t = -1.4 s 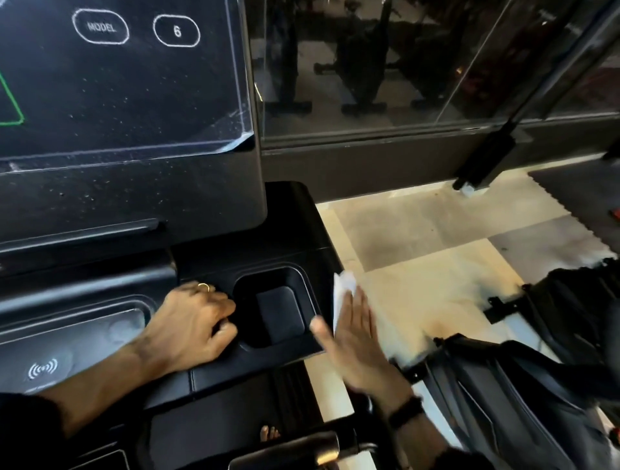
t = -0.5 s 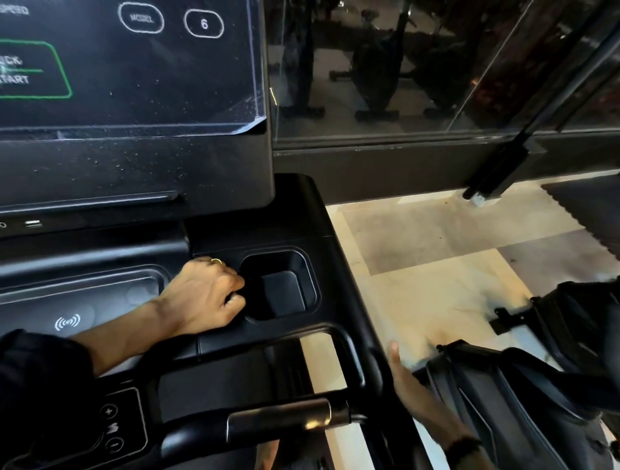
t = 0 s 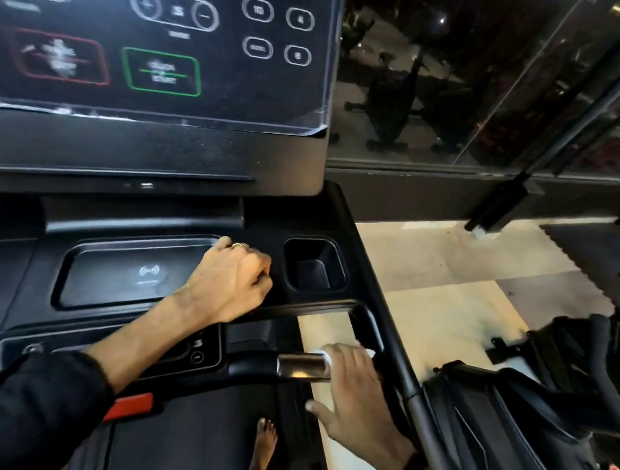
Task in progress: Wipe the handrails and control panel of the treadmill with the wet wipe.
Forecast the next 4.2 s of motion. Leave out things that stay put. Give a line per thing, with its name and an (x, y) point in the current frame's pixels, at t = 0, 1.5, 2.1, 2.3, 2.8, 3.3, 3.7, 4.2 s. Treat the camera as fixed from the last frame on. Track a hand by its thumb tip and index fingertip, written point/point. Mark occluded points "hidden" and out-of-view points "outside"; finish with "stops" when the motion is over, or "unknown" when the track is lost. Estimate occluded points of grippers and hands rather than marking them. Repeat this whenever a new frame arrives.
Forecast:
white wet wipe: (341, 355) (35, 323) (101, 353) outside outside outside (267, 225) (266, 185)
left hand: (262, 276)/(252, 283) outside outside outside outside outside (39, 241)/(53, 213) (7, 181)/(6, 145)
right hand: (298, 403)/(318, 353) outside (18, 467)/(66, 368) outside outside outside (289, 217)/(281, 210) (188, 199)/(268, 185)

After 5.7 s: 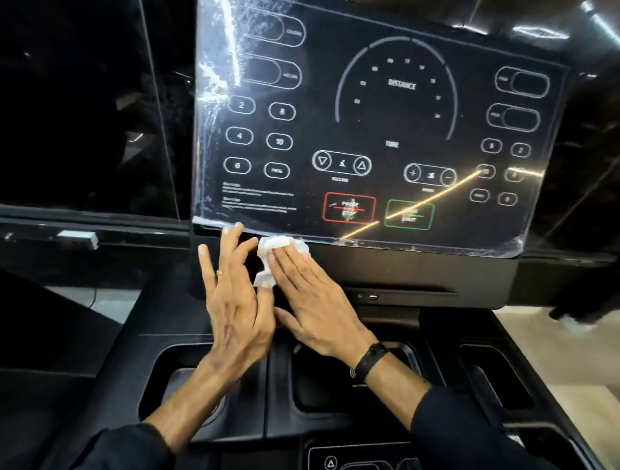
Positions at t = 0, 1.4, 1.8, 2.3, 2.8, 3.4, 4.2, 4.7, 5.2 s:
white wet wipe: (277, 256) (444, 237) (486, 218) (484, 194) (552, 130) (280, 32) (229, 158) (267, 117) (452, 95)
left hand: (264, 282)/(256, 239) (370, 219)/(370, 173) (370, 220)/(370, 174) (369, 220)/(370, 174) (344, 197)/(342, 127) (283, 136)/(240, 73) (197, 142)/(177, 100) (218, 149)/(209, 109) (264, 150)/(258, 114)
right hand: (274, 304)/(279, 254) (409, 273)/(431, 230) (441, 229)/(486, 218) (433, 216)/(476, 194) (495, 119)/(549, 120) (240, 88)/(252, 39) (224, 230)/(221, 165) (233, 174)/(258, 113) (384, 123)/(434, 110)

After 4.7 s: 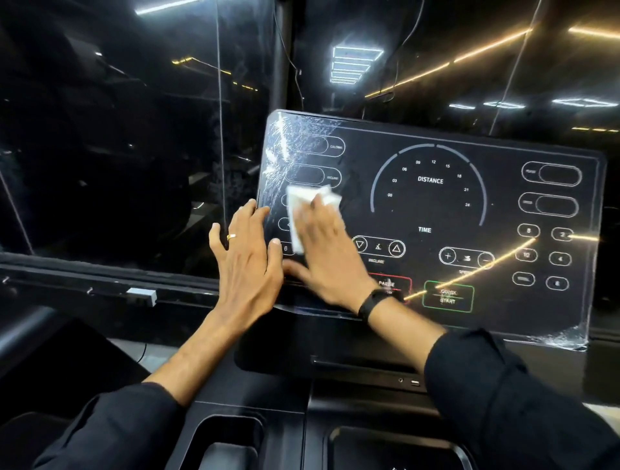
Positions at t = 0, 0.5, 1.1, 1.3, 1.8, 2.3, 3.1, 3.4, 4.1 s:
white wet wipe: (311, 210) (477, 188) (427, 253) (540, 273) (534, 316) (585, 256) (466, 296) (540, 327) (350, 252)
left hand: (271, 239)/(266, 208) (307, 240)/(304, 211) (346, 252)/(337, 230) (347, 252)/(337, 235) (357, 262)/(351, 231) (399, 258)/(399, 227) (403, 260)/(401, 225) (396, 261)/(399, 227) (270, 280)/(268, 248)
right hand: (281, 257)/(304, 206) (414, 212)/(462, 199) (413, 285)/(439, 241) (458, 268)/(507, 273) (468, 283)/(525, 303) (518, 247)/(573, 255) (440, 331)/(473, 290) (471, 307)/(529, 321) (291, 293)/(342, 253)

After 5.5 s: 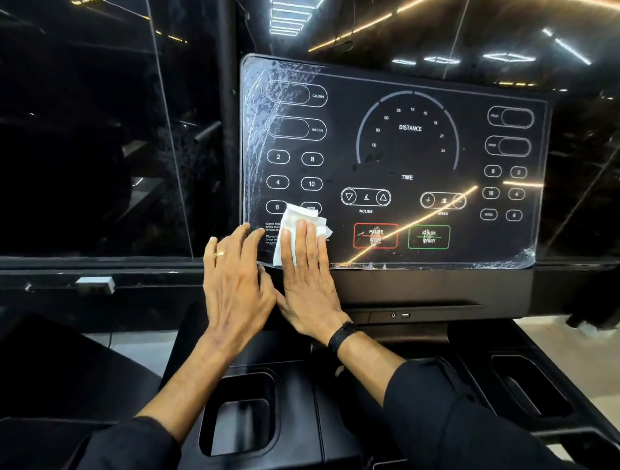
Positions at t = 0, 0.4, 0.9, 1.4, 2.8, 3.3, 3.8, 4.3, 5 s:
white wet wipe: (300, 229) (305, 233) (312, 217) (315, 230) outside outside hidden hidden outside
left hand: (256, 268)/(257, 231) (270, 269)/(274, 233) (248, 274)/(254, 240) (237, 279)/(247, 261) outside outside outside outside outside
right hand: (268, 277)/(293, 230) (286, 285)/(299, 234) (267, 257)/(308, 219) (271, 265)/(307, 229) outside outside outside outside outside

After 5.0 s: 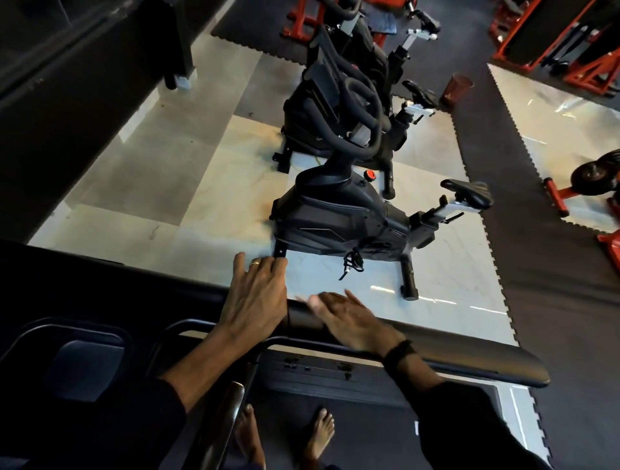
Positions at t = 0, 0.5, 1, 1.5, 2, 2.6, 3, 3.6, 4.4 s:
white wet wipe: (301, 299) (339, 322) (452, 339) (450, 340) (448, 341) (488, 340) (512, 339) (508, 376) (529, 395)
left hand: (276, 283)/(280, 267) (341, 270)/(343, 262) (400, 284)/(388, 278) (411, 296)/(396, 293) (417, 299)/(399, 296) (420, 302)/(401, 299) (417, 298)/(400, 294) (462, 345)/(452, 332) (495, 455)/(478, 448)
right hand: (324, 299)/(315, 303) (325, 328)/(326, 307) (433, 366)/(441, 346) (493, 331)/(464, 338) (452, 378)/(443, 326) (521, 343)/(491, 337) (529, 344)/(499, 347) (535, 425)/(506, 365) (549, 403)/(525, 411)

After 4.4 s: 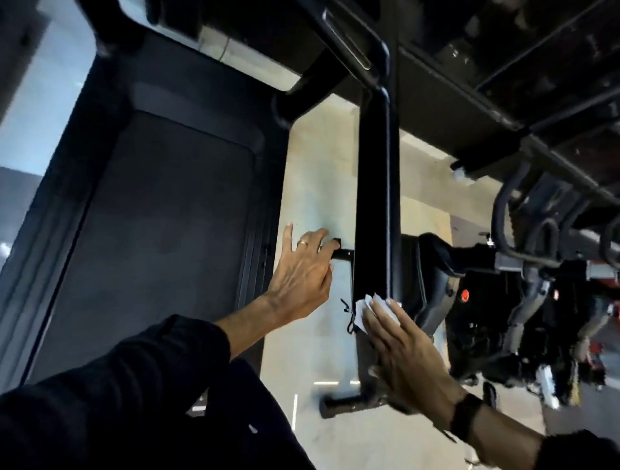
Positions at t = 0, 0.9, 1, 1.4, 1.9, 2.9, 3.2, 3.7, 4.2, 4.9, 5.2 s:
white wet wipe: (374, 312) (355, 230) (351, 251) (363, 138) (365, 109) (374, 105) (381, 97) (379, 169) (366, 219) (240, 356) outside
left hand: (324, 264)/(330, 243) (318, 253)/(312, 241) (316, 245)/(310, 234) (319, 203)/(316, 191) (319, 165)/(318, 152) (327, 148)/(328, 135) (339, 155)/(339, 141) (327, 165)/(324, 151) (370, 202)/(367, 183) (218, 320)/(201, 319) outside
right hand: (362, 355)/(362, 300) (346, 267)/(359, 244) (353, 298)/(355, 264) (353, 170)/(365, 150) (348, 156)/(360, 115) (356, 153)/(367, 115) (356, 146)/(371, 109) (368, 195)/(364, 184) (381, 213)/(360, 214) (213, 373)/(204, 309) outside

